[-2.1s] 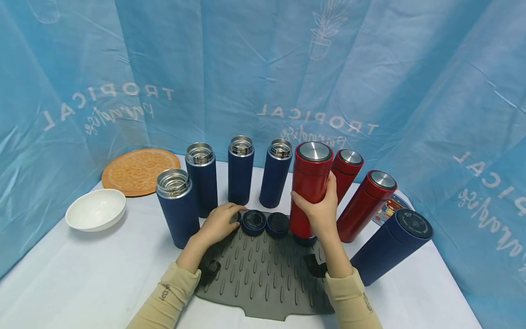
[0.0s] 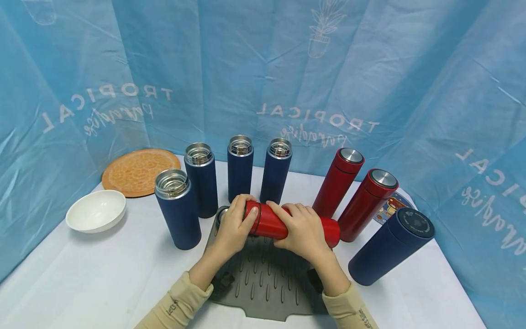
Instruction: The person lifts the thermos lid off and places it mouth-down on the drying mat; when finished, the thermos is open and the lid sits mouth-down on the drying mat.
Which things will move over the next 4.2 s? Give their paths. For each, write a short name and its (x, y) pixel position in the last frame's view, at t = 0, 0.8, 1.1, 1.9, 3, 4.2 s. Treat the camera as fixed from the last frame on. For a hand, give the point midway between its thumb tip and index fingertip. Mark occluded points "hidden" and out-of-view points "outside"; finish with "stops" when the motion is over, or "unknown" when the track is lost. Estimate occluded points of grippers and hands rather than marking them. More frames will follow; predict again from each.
glossy red thermos body: (298, 228) (300, 221) (304, 221) (306, 222) stops
right hand: (265, 221) (266, 216) (270, 215) (272, 216) stops

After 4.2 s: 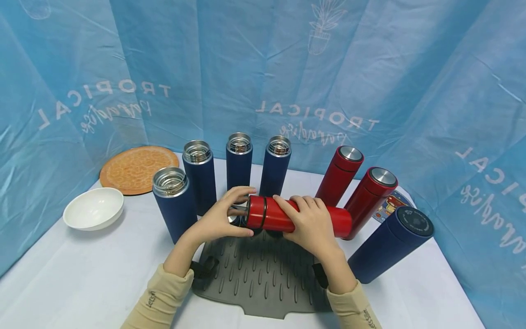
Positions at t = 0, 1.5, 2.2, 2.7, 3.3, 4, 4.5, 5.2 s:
glossy red steel-topped lid: (256, 212) (257, 211) (258, 211) (255, 211) (252, 208) (241, 204) (237, 235) (230, 254)
left hand: (250, 207) (252, 207) (253, 209) (251, 206) (248, 198) (242, 195) (239, 232) (231, 254)
right hand: (273, 214) (273, 213) (274, 212) (273, 213) (274, 211) (278, 208) (287, 203) unknown

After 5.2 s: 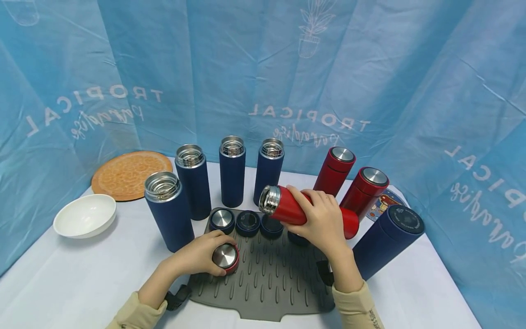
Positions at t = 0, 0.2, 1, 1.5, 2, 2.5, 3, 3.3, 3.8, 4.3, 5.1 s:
glossy red thermos body: (309, 212) (309, 212) (301, 201) (301, 189) (296, 186) (296, 183) stops
left hand: (226, 257) (226, 257) (227, 258) (226, 258) (226, 258) (229, 252) (233, 231) (232, 230) unknown

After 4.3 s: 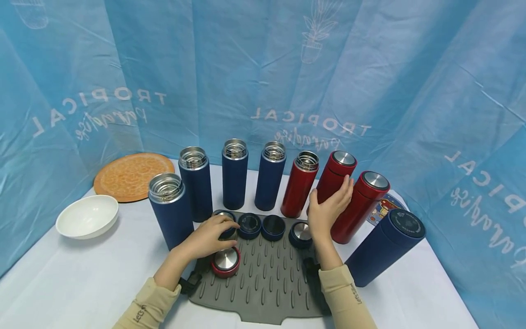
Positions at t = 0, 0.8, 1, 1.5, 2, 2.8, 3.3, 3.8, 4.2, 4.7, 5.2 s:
matte red thermos body: (330, 188) (330, 190) (330, 190) (329, 189) (329, 188) (310, 218) (309, 224) (303, 227) stops
matte red steel-topped lid: (342, 163) (342, 163) (342, 163) (339, 164) (343, 168) (261, 209) (256, 219) (250, 226) stops
left hand: (233, 235) (233, 235) (233, 236) (233, 236) (233, 236) (234, 226) (249, 219) (246, 227) (246, 226) (247, 223) (246, 220)
right hand: (324, 181) (328, 181) (328, 180) (327, 178) (326, 178) (278, 209) (273, 219) (268, 226) stops

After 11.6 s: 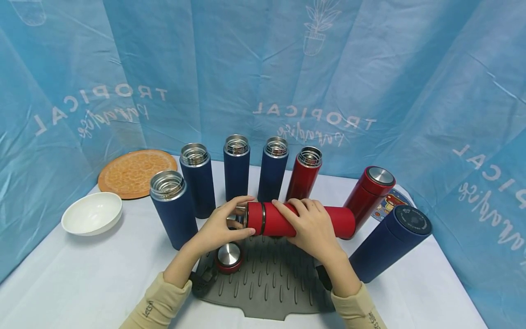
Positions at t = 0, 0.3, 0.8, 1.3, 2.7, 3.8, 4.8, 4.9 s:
matte red thermos body: (310, 221) (311, 221) (310, 222) (311, 222) (309, 219) (320, 196) (324, 194) (325, 193)
matte red steel-topped lid: (255, 218) (255, 218) (254, 218) (254, 219) (251, 215) (270, 265) stops
left hand: (249, 213) (251, 219) (249, 215) (251, 218) (248, 212) (269, 263) stops
right hand: (274, 218) (275, 218) (275, 218) (276, 218) (278, 216) (314, 190) stops

